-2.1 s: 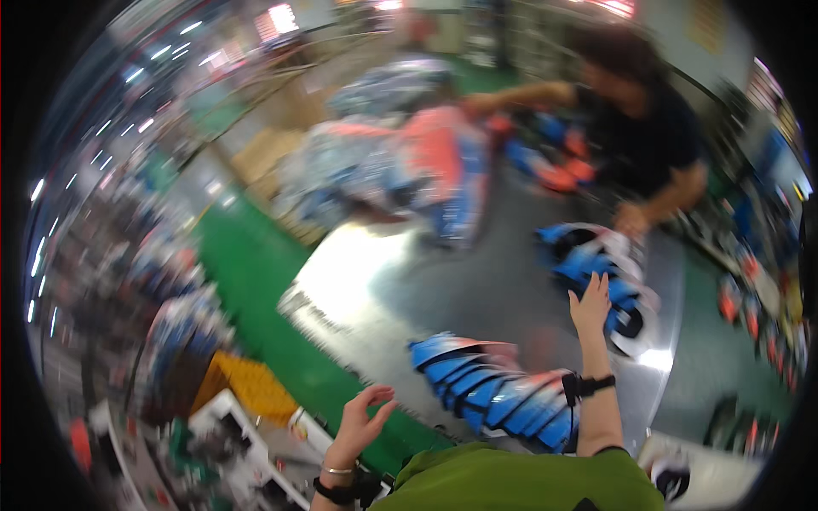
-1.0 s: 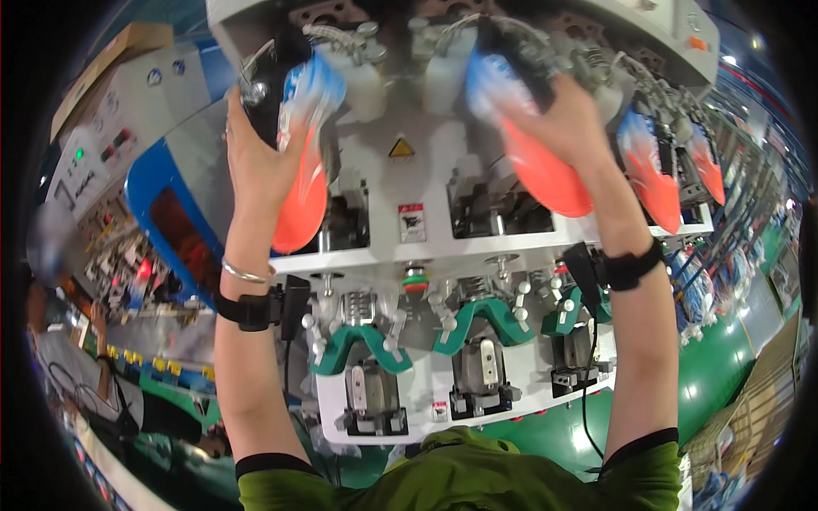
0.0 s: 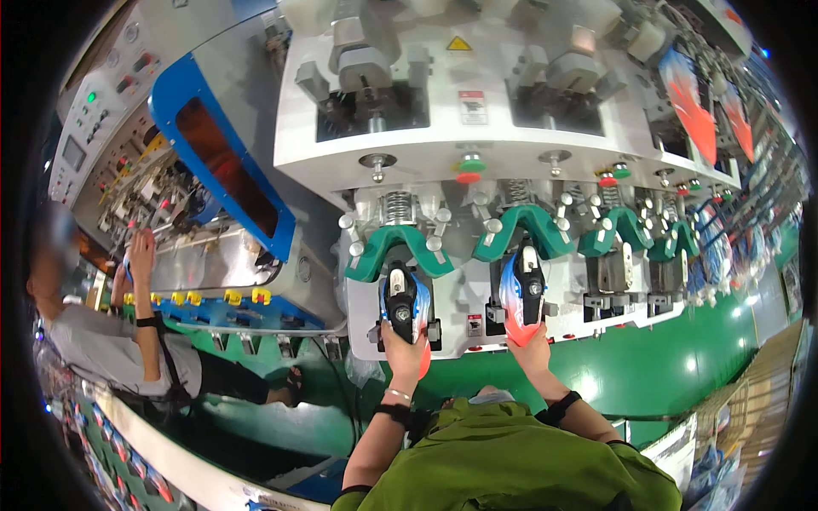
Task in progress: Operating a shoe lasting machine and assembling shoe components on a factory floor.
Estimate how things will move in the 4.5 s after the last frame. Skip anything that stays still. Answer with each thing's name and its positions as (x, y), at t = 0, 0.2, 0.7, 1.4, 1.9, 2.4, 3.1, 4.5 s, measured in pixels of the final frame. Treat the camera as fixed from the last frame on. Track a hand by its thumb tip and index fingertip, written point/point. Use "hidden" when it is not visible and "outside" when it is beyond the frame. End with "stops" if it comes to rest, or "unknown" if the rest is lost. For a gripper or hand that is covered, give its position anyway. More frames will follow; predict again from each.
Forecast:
blue and coral shoe upper: (405, 313) (403, 320) (394, 319) (402, 340) stops
blue and coral shoe upper: (523, 294) (522, 294) (519, 305) hidden hidden (519, 323) stops
blue and coral shoe upper: (690, 102) (690, 102) (690, 102) (690, 102) (703, 103) (617, 279) (599, 289) hidden
blue and coral shoe upper: (738, 119) (738, 119) (738, 119) (738, 119) (747, 133) (674, 283) (652, 286) hidden
left hand: (420, 333)/(384, 322) (418, 348)/(389, 336) (403, 351)/(393, 347) (643, 210)/(643, 168) (715, 78)/(703, 34) (623, 296)/(600, 280) (607, 318)/(585, 327) outside
right hand: (511, 341)/(541, 321) (510, 337)/(510, 342) (505, 343)/(506, 353) (736, 165)/(750, 156) (747, 120)/(761, 112) (671, 294)/(688, 272) (646, 322)/(643, 322) outside

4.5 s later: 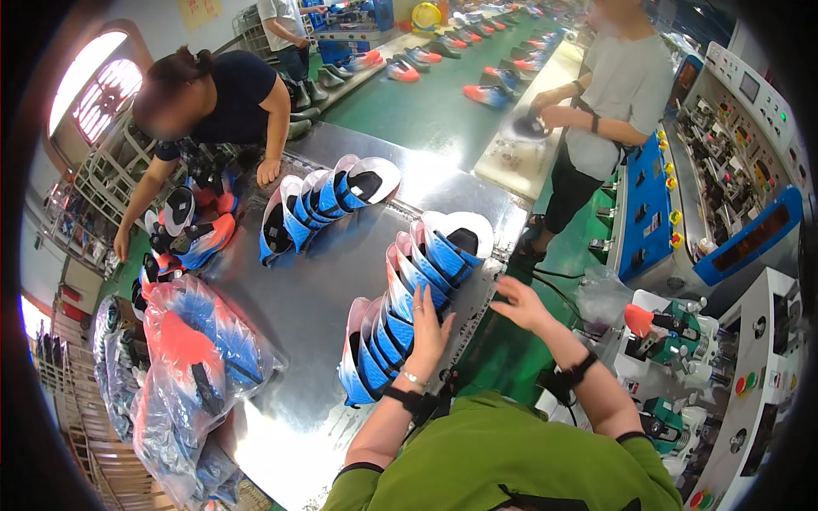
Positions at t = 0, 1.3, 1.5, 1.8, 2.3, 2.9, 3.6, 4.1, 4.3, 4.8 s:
blue and coral shoe upper: hidden (550, 260) (561, 295) (571, 294) (591, 219) (672, 222) (793, 288) (799, 314) (802, 307) (801, 307)
blue and coral shoe upper: hidden hidden hidden hidden hidden hidden (708, 258) (764, 276) (767, 290) (764, 304)
left hand: (454, 317)/(428, 287) (474, 267)/(463, 248) (552, 256)/(548, 245) (563, 266)/(550, 279) (523, 221)/(534, 233) (632, 215)/(635, 232) (706, 248)/(701, 266) (785, 276)/(777, 310) (784, 301)/(779, 312) (775, 299)/(766, 315)
right hand: (492, 308)/(500, 281) (556, 281)/(539, 264) (559, 306)/(540, 306) (577, 281)/(565, 278) (596, 290)/(605, 227) (641, 264)/(682, 235) unknown

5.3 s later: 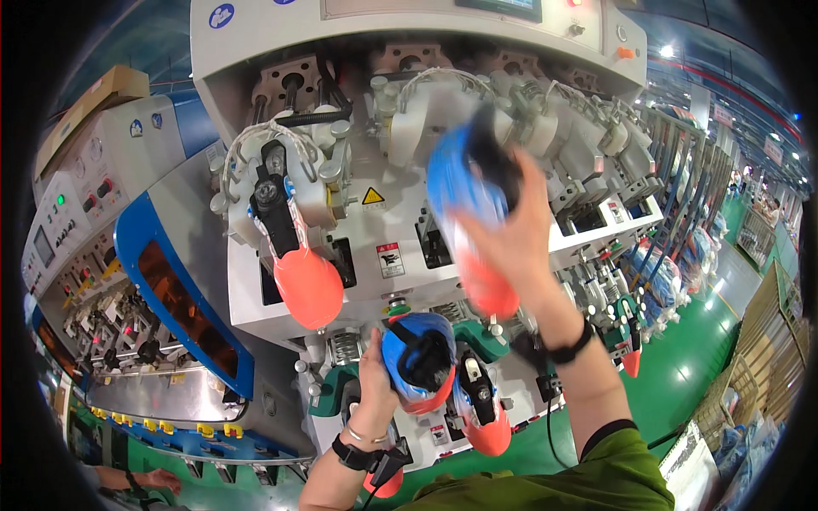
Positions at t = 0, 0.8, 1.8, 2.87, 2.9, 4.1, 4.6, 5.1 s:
blue and coral shoe upper: (476, 217) (474, 193) (473, 217) stops
blue and coral shoe upper: (419, 362) (481, 310) (600, 168) (576, 187) (578, 185) (586, 201) stops
blue and coral shoe upper: hidden hidden (579, 304) (606, 270) (607, 269) (649, 160) (638, 176) hidden
left hand: (370, 329)/(398, 331) (465, 248)/(475, 258) (550, 277)/(566, 287) (593, 225)/(588, 223) (593, 225)/(589, 223) (618, 290)/(620, 293) (522, 348)/(525, 344) (420, 475)/(419, 473)
right hand: (458, 211)/(518, 152) (545, 290)/(569, 287) (594, 146)/(619, 129) (589, 203)/(600, 167) (594, 213)/(603, 177) (642, 164)/(662, 143) (650, 234)/(661, 210) (599, 300)/(598, 303)

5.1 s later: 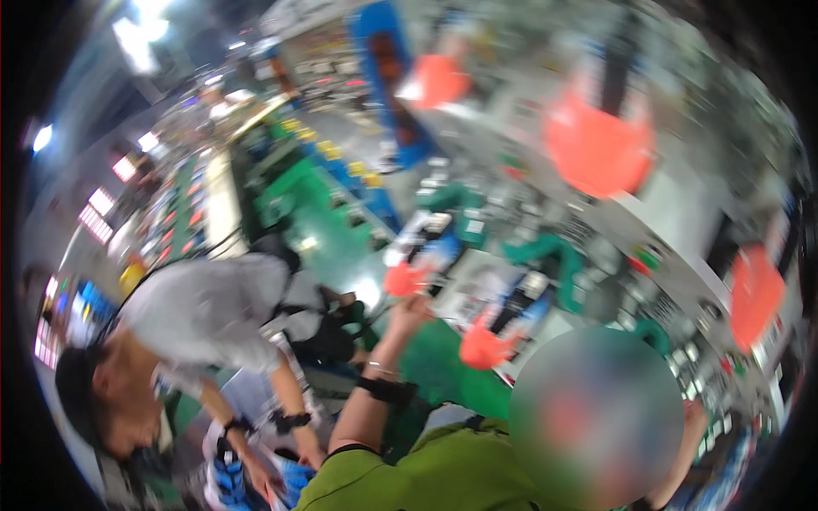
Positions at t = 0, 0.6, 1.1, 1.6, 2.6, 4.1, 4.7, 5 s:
blue and coral shoe upper: (419, 258) (419, 258) (419, 258) (419, 258) (419, 258) (479, 291) (507, 468) (522, 480)
blue and coral shoe upper: (505, 323) (505, 323) (505, 323) (505, 323) (505, 323) (505, 323) (521, 333) (543, 434)
left hand: (425, 300)/(428, 300) (369, 346)/(366, 346) (397, 321)/(392, 322) (402, 382)/(400, 383) (304, 356)/(299, 352) (471, 297)/(485, 254) (534, 301)/(555, 312) (522, 433)/(552, 421)
right hand: (683, 409)/(680, 409) (419, 347)/(418, 339) (433, 361)/(435, 351) (447, 391)/(443, 383) (437, 385)/(427, 376) (499, 390)/(514, 373) (501, 463)/(503, 463) (475, 420)/(522, 439)

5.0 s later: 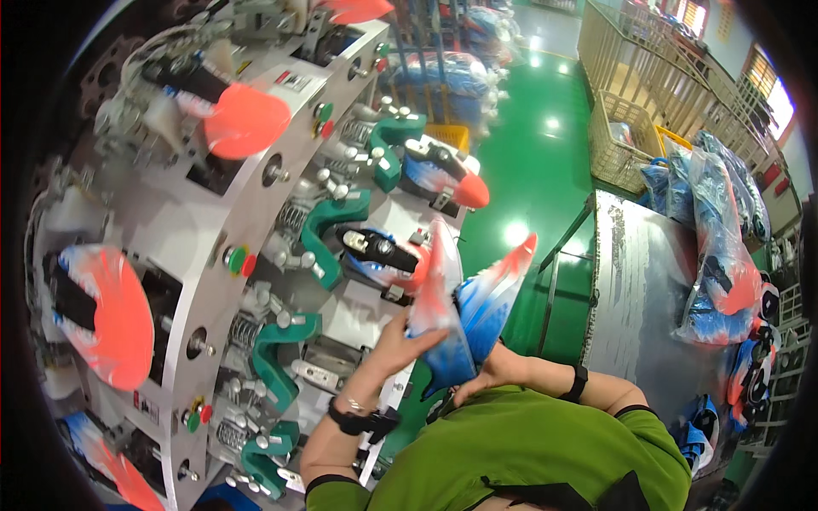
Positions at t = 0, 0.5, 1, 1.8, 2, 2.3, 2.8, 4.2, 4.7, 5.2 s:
blue and coral shoe upper: (492, 300) (581, 191) (586, 225) (659, 391) (659, 409) (648, 377) (654, 319) outside outside outside
blue and coral shoe upper: (438, 309) (542, 183) (552, 216) (663, 361) (664, 378) (652, 345) (649, 288) hidden hidden hidden
blue and coral shoe upper: (381, 258) (404, 251) (504, 289) (662, 349) (662, 370) (647, 339) (642, 279) hidden hidden hidden
blue and coral shoe upper: (444, 172) (444, 172) (467, 183) (636, 334) (635, 356) (620, 329) (622, 277) outside (636, 505) (655, 495)
left hand: (444, 335)/(423, 307) (384, 263)/(389, 238) (507, 203)/(496, 212) (539, 169)/(557, 142) (554, 183)/(567, 155) (555, 150)/(559, 126) (497, 116)/(492, 106) (611, 381)/(611, 376) unknown
right hand: (455, 386)/(450, 331) (555, 246)/(552, 213) (530, 248)/(530, 235) (631, 357)/(633, 346) (624, 378)/(624, 372) (615, 346)/(612, 340) (614, 290)/(613, 287) outside (626, 493)/(614, 505) (634, 482)/(637, 509)

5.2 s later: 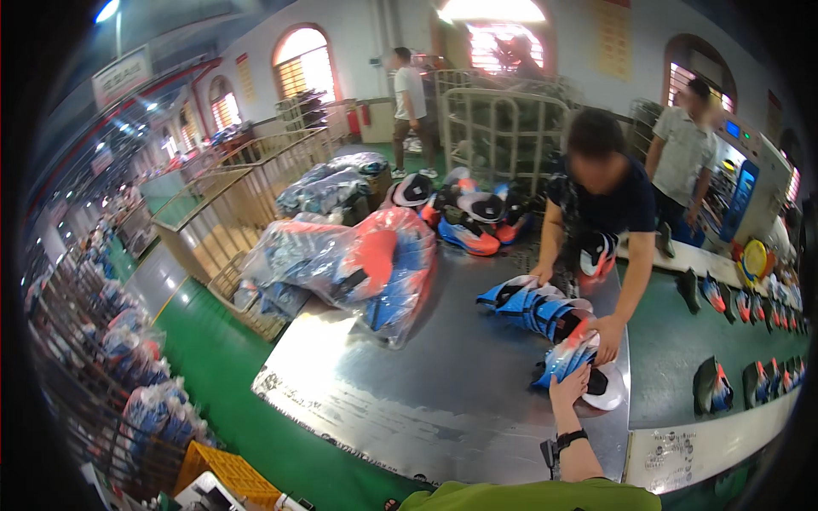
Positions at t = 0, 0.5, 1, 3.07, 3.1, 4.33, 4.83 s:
blue and coral shoe upper: hidden hidden hidden (144, 500) (153, 502) (220, 510) (225, 508)
right hand: (550, 377)/(585, 363) (383, 479)/(374, 462) (337, 472)/(332, 459) (153, 500)/(125, 487) (160, 498)/(135, 486) (235, 505)/(213, 493) (237, 501)/(243, 494)

